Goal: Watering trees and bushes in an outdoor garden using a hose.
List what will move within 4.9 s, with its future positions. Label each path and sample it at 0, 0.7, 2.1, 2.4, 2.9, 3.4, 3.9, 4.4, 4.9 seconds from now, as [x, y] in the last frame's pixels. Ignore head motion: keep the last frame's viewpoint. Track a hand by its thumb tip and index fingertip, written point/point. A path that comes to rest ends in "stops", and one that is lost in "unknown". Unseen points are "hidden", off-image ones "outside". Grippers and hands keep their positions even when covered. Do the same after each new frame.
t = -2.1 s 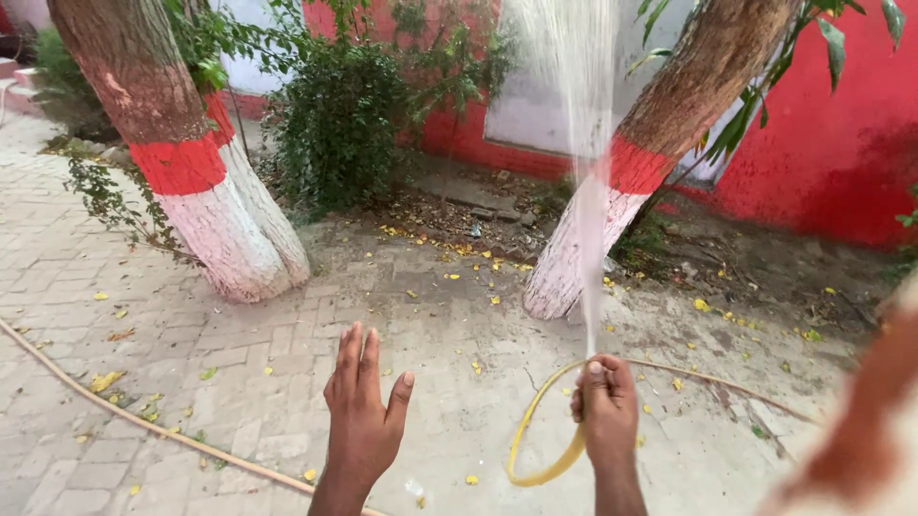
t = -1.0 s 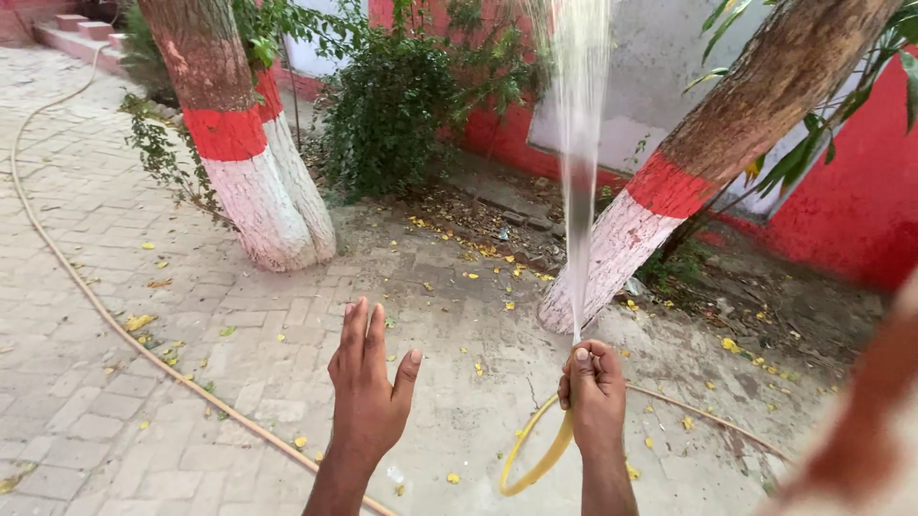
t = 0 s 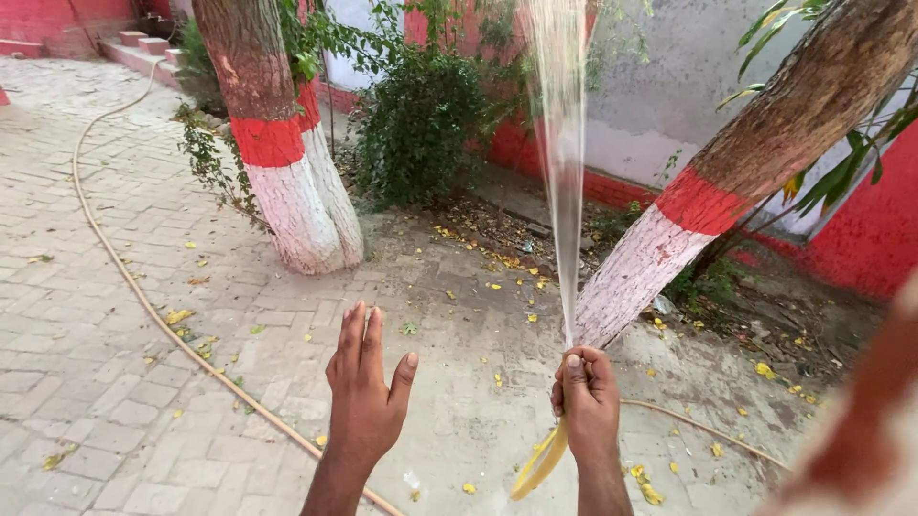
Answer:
right hand: [573, 358]/[566, 359] [575, 360]/[567, 362] [577, 361]/[567, 361] [574, 361]/[565, 361] [569, 358]/[561, 359] [562, 354]/[553, 356] [559, 354]/[550, 355] [547, 359]/[541, 359] [540, 360]/[534, 361]

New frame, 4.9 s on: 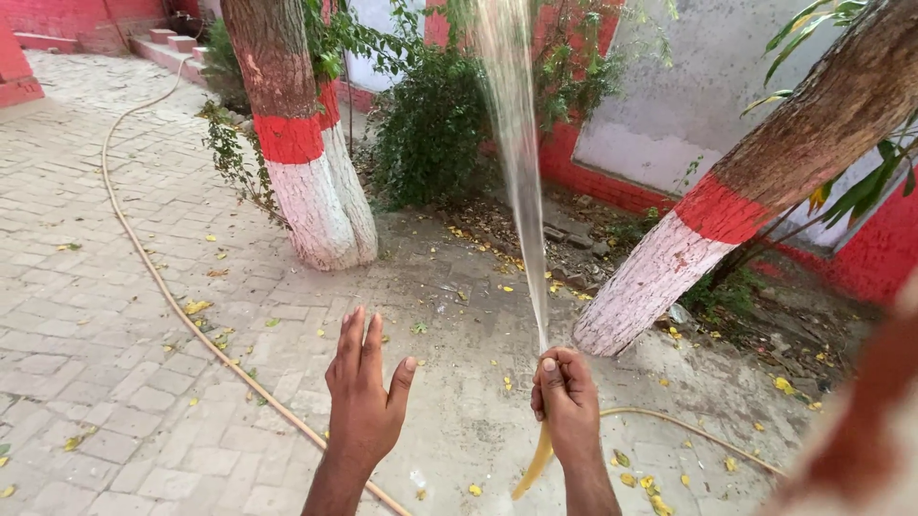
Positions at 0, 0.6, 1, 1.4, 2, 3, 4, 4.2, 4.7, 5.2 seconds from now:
right hand: [548, 362]/[541, 363] [547, 364]/[540, 363] [552, 362]/[544, 362] [563, 364]/[553, 366] stops

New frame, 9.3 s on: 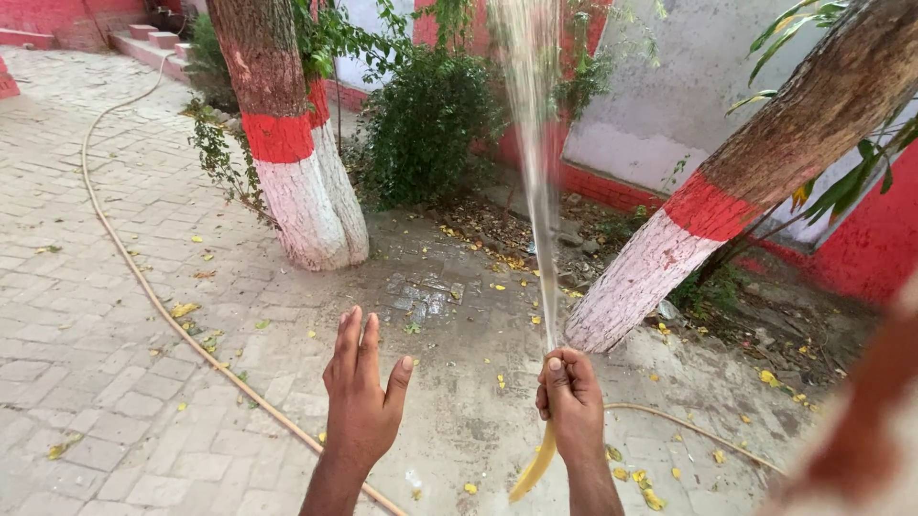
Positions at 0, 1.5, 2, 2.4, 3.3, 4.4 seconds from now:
yellow garden hose: [544, 454] [518, 414] [523, 375] [547, 318] [575, 240] [606, 247]
left hand: [406, 360]/[369, 316] [381, 335]/[347, 293] [385, 312]/[354, 276] [432, 277]/[400, 245] [494, 209]/[464, 183] [537, 193]/[509, 172]
right hand: [554, 362]/[546, 361] [536, 321]/[529, 324] [548, 286]/[541, 289] [567, 235]/[562, 237] [586, 171]/[581, 174] [625, 190]/[622, 193]

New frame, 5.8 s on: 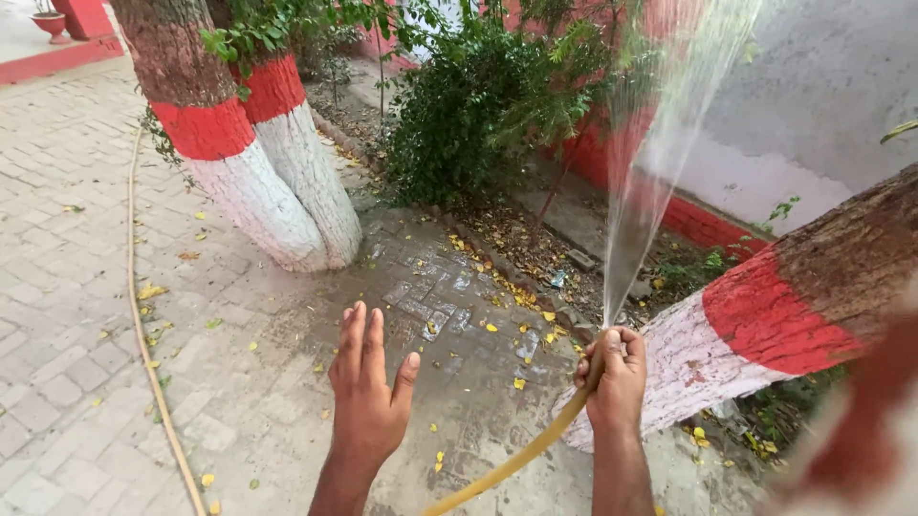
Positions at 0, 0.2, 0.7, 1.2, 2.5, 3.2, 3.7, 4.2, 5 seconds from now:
yellow garden hose: [552, 433] [534, 439] [536, 438] [565, 412] [586, 396] [594, 392] [599, 383] [609, 348] [595, 289]
left hand: [414, 358]/[374, 312] [410, 370]/[371, 321] [417, 378]/[374, 331] [452, 371]/[403, 330] [461, 362]/[412, 321] [461, 367]/[411, 325] [464, 368]/[413, 325] [466, 368]/[416, 327] [483, 356]/[432, 321]
right hand: [614, 333]/[609, 334] [587, 332]/[581, 334] [565, 322]/[558, 324] [598, 278]/[590, 280] [623, 262]/[614, 264] [638, 249]/[628, 252] [644, 229]/[635, 232] [661, 175]/[654, 181] [655, 96]/[652, 104]

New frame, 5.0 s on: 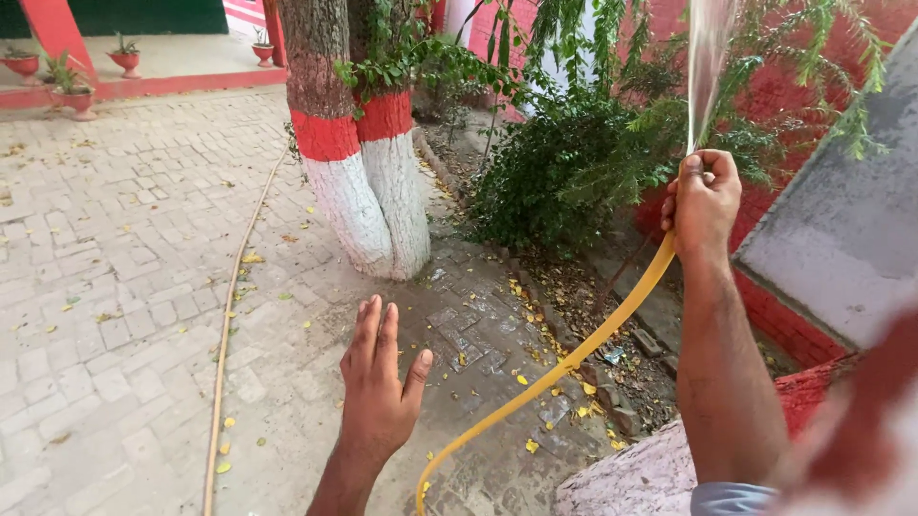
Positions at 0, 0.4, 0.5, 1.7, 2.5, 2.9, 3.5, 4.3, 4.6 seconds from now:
yellow garden hose: [591, 343] [606, 334] [605, 328] [589, 263] [608, 256] [596, 261] [577, 255] [581, 236] [579, 233]
left hand: [426, 354]/[390, 306] [469, 289]/[441, 240] [478, 271]/[452, 222] [562, 144]/[548, 102] [585, 146]/[568, 108] [580, 148]/[563, 111] [562, 146]/[548, 107] [553, 141]/[537, 104] [553, 136]/[537, 99]
right hand: [691, 154]/[688, 162] [685, 160]/[683, 168] [682, 159]/[679, 167] [641, 132]/[638, 139] [649, 134]/[645, 140] [637, 136]/[633, 142] [613, 138]/[610, 143] [620, 102]/[615, 109] [615, 99]/[611, 105]

